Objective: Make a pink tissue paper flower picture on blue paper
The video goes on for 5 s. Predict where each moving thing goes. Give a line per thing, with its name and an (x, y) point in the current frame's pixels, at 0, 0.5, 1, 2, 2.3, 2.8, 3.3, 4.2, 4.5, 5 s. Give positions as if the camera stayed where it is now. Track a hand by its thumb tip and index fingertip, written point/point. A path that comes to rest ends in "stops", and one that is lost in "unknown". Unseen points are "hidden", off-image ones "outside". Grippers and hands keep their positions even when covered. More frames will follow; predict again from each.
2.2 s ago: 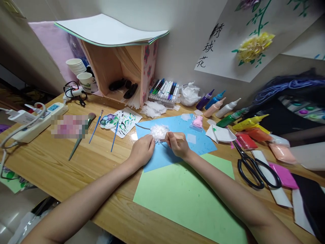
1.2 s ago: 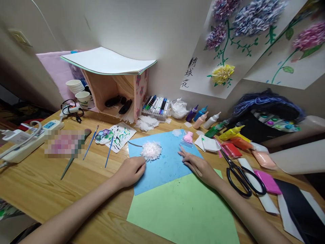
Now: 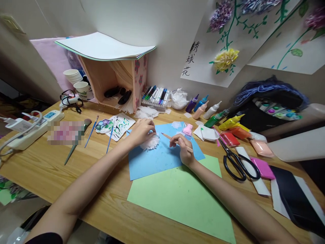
wooden pencil-like stick: (177, 142) (170, 148) (167, 148) (166, 154) (166, 154) (155, 139) (163, 150) (162, 140) (165, 148) (163, 142)
small white tissue square: (151, 131) (156, 159) (153, 154) hidden hidden hidden hidden hidden hidden hidden
left hand: (157, 134)/(156, 133) (153, 156)/(152, 159) (150, 150)/(151, 152) (146, 141)/(146, 143) (133, 136)/(138, 133) stops
right hand: (179, 138)/(171, 143) (171, 142)/(164, 152) (165, 145)/(158, 149) (163, 154)/(158, 157) (163, 153)/(159, 157) (149, 133)/(152, 145) (162, 142)/(158, 154) (160, 132)/(159, 144) (162, 141)/(161, 153) (160, 134)/(160, 146)

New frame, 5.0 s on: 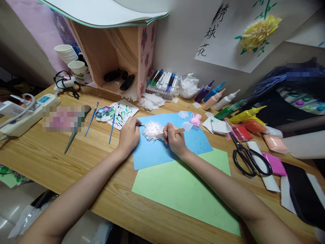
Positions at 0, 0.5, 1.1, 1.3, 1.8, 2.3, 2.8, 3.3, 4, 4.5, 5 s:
blue paper sheet: (169, 140) (169, 140) (169, 140) (169, 140) (169, 140) (169, 140) (170, 139) (166, 135) (167, 69) (172, 81) (149, 127)
tissue paper flower with stem: (153, 131) (156, 132) (158, 129) (158, 129) (160, 130) (157, 133) (158, 133) (158, 127) hidden (177, 40) (130, 115)
wooden pencil-like stick: (171, 133) (186, 134) (187, 134) (187, 134) (187, 134) (210, 117) (207, 124) (198, 124) (218, 110) (234, 104) (208, 118)
left hand: (135, 127)/(142, 125) (140, 126)/(144, 126) (159, 142)/(157, 121) (159, 140)/(157, 121) (159, 138)/(163, 124) (140, 123)/(141, 117) (139, 126)/(133, 123) (135, 113)/(133, 112) (118, 28)/(114, 17) (105, 27)/(96, 25) (102, 97)/(99, 102)
right hand: (168, 124)/(166, 137) (191, 121)/(185, 136) (190, 125)/(187, 139) (190, 125)/(186, 139) (189, 124)/(185, 139) (200, 116)/(195, 118) (202, 128)/(199, 126) (197, 125)/(194, 127) (211, 110)/(205, 110) (212, 108)/(214, 110) (197, 120)/(194, 123)

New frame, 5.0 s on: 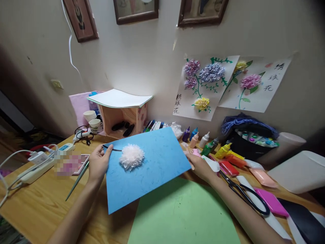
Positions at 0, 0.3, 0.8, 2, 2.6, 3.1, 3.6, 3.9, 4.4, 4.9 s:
blue paper sheet: (145, 166) (156, 178) (172, 176) (168, 175) stops
tissue paper flower with stem: (132, 157) (139, 168) (155, 164) (149, 166) stops
wooden pencil-like stick: (192, 156) (197, 158) (201, 155) (182, 168) stops
pink blush palette: (73, 165) (73, 165) (73, 165) (76, 157) (124, 144) (124, 146) (125, 147) (126, 149) (128, 145) (127, 144)
left hand: (114, 145)/(111, 148) (126, 153)/(123, 156) (137, 169)/(135, 160) (81, 160)/(74, 156) (122, 154)/(123, 136) (118, 160)/(127, 147) (118, 157)/(128, 141) (122, 158)/(129, 139) (123, 151)/(133, 135) (124, 150)/(131, 148)
right hand: (185, 158)/(184, 162) (188, 154)/(184, 158) (195, 154)/(197, 155) (101, 162)/(101, 164) (118, 150)/(118, 140) (115, 156)/(122, 143) (118, 153)/(122, 145) (119, 153)/(122, 146) (124, 143)/(124, 140) (122, 145)/(123, 143)

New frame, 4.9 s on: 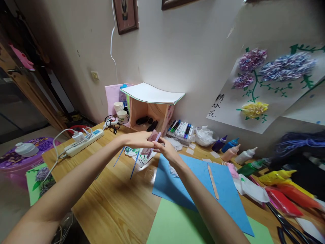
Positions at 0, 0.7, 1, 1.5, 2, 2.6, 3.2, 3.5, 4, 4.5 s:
pink blush palette: (154, 140) (124, 136) (104, 130) (106, 133) (164, 153) (165, 159) (167, 162) stops
green-handled makeup brush: (109, 155) (109, 155) (106, 160) (129, 169) (216, 144) (201, 153) (209, 152) (211, 142) (207, 146) (208, 149)
left hand: (154, 147)/(159, 146) (106, 136)/(119, 127) (83, 132)/(95, 122) (82, 136)/(96, 124) (147, 151)/(160, 145) (148, 156)/(160, 147) (149, 157)/(162, 150) stops
right hand: (151, 142)/(150, 139) (151, 138)/(141, 144) (116, 156)/(114, 157) (130, 167)/(127, 169) (208, 144)/(198, 141) (190, 152)/(185, 153) (198, 151)/(193, 155) (214, 133)/(203, 142) (202, 140)/(195, 151) (200, 146)/(200, 159)

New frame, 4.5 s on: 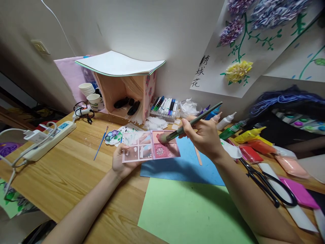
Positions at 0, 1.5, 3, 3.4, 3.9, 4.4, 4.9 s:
pink blush palette: (151, 146) (151, 147) (151, 146) (130, 133) stops
green-handled makeup brush: (190, 123) (181, 124) (185, 121) (202, 115) (179, 126) (178, 128) (180, 131)
left hand: (129, 146)/(145, 135) (130, 146)/(146, 135) (131, 147)/(147, 136) (113, 137)/(122, 125) stops
right hand: (181, 122)/(182, 135) (180, 114)/(178, 128) (188, 111)/(191, 118) (201, 105)/(195, 118) (173, 124)/(174, 129) (173, 127)/(174, 132) (174, 132)/(175, 136)

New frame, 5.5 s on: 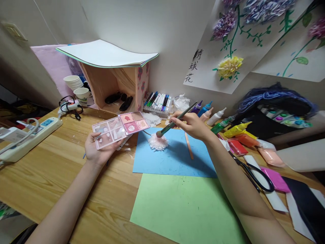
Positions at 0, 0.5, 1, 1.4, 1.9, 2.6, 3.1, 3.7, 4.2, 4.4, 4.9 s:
green-handled makeup brush: (176, 120) (175, 123) (174, 124) (180, 125) (174, 119) (169, 125) (172, 128) (174, 122) (176, 122) (179, 119) (170, 125)
right hand: (172, 119)/(169, 123) (171, 123)/(170, 126) (168, 127)/(166, 128) (174, 125)/(175, 129) (170, 117)/(168, 121) (165, 124)/(164, 127) (166, 130)/(165, 132) (169, 122)/(168, 125) (170, 122)/(167, 126) (175, 118)/(171, 122) (166, 125)/(166, 129)

